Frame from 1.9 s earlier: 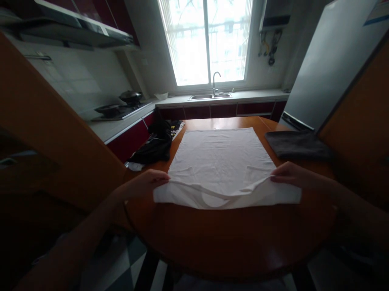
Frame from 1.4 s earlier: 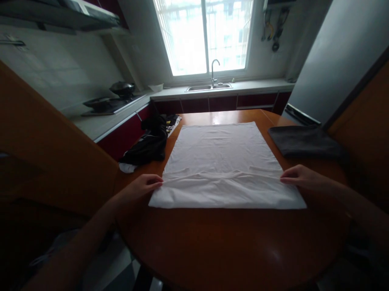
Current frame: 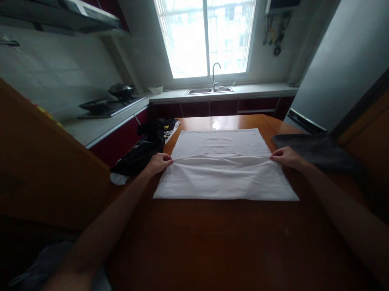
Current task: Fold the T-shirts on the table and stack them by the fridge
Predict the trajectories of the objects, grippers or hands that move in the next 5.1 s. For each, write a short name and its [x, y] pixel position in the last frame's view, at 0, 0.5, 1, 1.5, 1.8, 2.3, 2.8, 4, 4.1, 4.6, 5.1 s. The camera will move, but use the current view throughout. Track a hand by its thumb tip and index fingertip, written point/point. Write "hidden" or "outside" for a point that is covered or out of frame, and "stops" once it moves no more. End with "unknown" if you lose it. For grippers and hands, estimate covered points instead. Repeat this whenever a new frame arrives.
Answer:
left hand: [174, 161]/[172, 162] [201, 155]/[200, 156] [212, 160]/[214, 154] [218, 169]/[221, 159] [219, 169]/[220, 159] [210, 169]/[209, 159] [189, 166]/[190, 158] [193, 180]/[191, 167] [208, 181]/[207, 166] [218, 186]/[216, 170] [171, 188]/[173, 176]
right hand: [269, 158]/[271, 160] [243, 154]/[244, 156] [236, 155]/[235, 150] [235, 167]/[239, 157] [260, 163]/[264, 155] [236, 172]/[239, 161] [250, 166]/[253, 158] [257, 175]/[260, 163] [240, 178]/[241, 164] [232, 185]/[234, 171] [270, 186]/[268, 173]

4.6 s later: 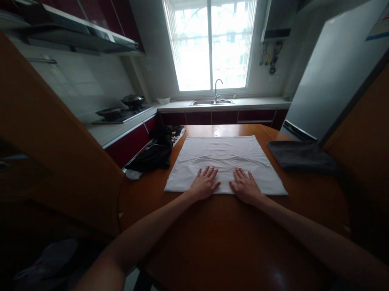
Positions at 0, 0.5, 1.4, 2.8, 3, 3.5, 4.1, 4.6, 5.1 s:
white T-shirt: [222, 165] [222, 165] [224, 166] [225, 195] [225, 184] [223, 181] stops
left hand: [219, 182]/[218, 169] [178, 183]/[180, 174] [168, 187]/[181, 183] [140, 186]/[141, 182] [163, 165]/[163, 165] [176, 162]/[174, 163] [178, 160]/[176, 162] [217, 180]/[219, 171] [217, 178]/[216, 168]
right hand: [231, 182]/[233, 171] [265, 184]/[264, 173] [284, 190]/[274, 187] unknown

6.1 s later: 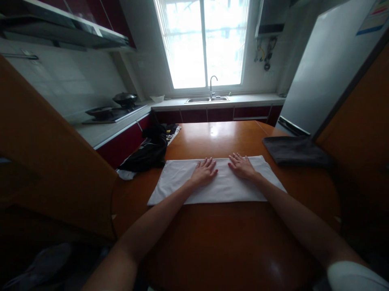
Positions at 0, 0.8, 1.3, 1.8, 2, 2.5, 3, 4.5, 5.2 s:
white T-shirt: [217, 180] [217, 180] [217, 180] [217, 180] [217, 180] [217, 180] [218, 180] [203, 179] [198, 180]
left hand: [217, 170]/[216, 162] [184, 165]/[180, 158] [206, 178]/[206, 168] [205, 176]/[206, 168] [206, 177]/[206, 167] [207, 178]/[206, 168] [214, 181]/[215, 170] [222, 181]/[225, 166] [221, 177]/[222, 169]
right hand: [230, 163]/[231, 157] [245, 156]/[246, 150] [212, 180]/[212, 168] [219, 169]/[222, 161] [224, 166]/[227, 158] [238, 166]/[241, 158] [267, 159]/[265, 160] [229, 169]/[229, 160] [225, 175]/[221, 167]

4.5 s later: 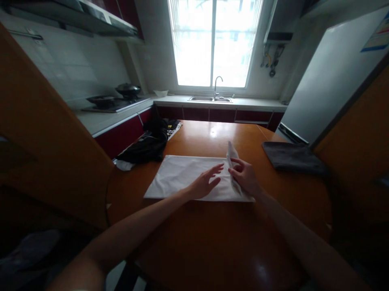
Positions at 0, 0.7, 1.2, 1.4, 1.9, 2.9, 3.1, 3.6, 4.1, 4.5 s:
white T-shirt: [204, 175] [198, 176] [188, 175] [185, 176] stops
left hand: [220, 179]/[224, 165] [219, 176]/[221, 169] [184, 162]/[184, 149] [176, 165]/[176, 153] [165, 174]/[168, 159] [173, 167]/[178, 158] [178, 169]/[178, 160] stops
right hand: [228, 169]/[229, 160] [224, 175]/[220, 166] [209, 196]/[205, 180] [211, 198]/[202, 183] [214, 200]/[200, 188] [207, 204]/[193, 195] [203, 218]/[191, 197] [203, 170]/[202, 160] [205, 161]/[211, 154] [191, 187]/[189, 176]

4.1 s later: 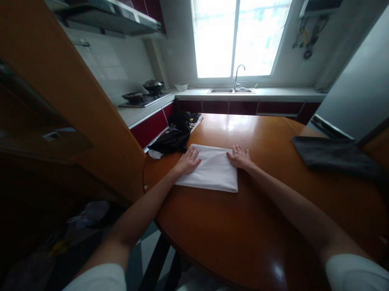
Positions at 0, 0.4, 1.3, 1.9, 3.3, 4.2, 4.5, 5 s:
white T-shirt: [210, 168] [210, 168] [210, 168] [208, 168] [208, 167] [217, 158] [244, 145] [330, 143]
left hand: [200, 159]/[198, 150] [200, 160]/[198, 151] [218, 161]/[218, 152] [191, 149]/[188, 149] [194, 149]/[190, 143] [206, 136]/[197, 117] [220, 125]/[208, 111] [292, 119]/[273, 116]
right hand: [227, 153]/[233, 147] [214, 177]/[212, 166] [230, 171]/[227, 160] [227, 176]/[223, 166] [227, 176]/[223, 167] [239, 149]/[237, 150] [274, 138]/[270, 137] [376, 132]/[363, 136]

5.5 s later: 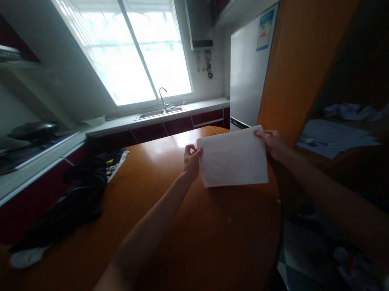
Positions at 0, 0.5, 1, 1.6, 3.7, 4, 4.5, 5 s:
white T-shirt: [233, 158] [246, 139] [262, 135] [245, 138] hidden [239, 147] stops
left hand: [202, 147]/[196, 147] [218, 131]/[220, 122] [236, 131]/[238, 123] [223, 134]/[223, 128] unknown
right hand: [254, 132]/[254, 134] [274, 111]/[273, 112] [281, 107]/[281, 110] [253, 118]/[255, 121] [233, 145]/[233, 148] [238, 135]/[240, 131] [239, 134]/[243, 131] [241, 134]/[242, 130]

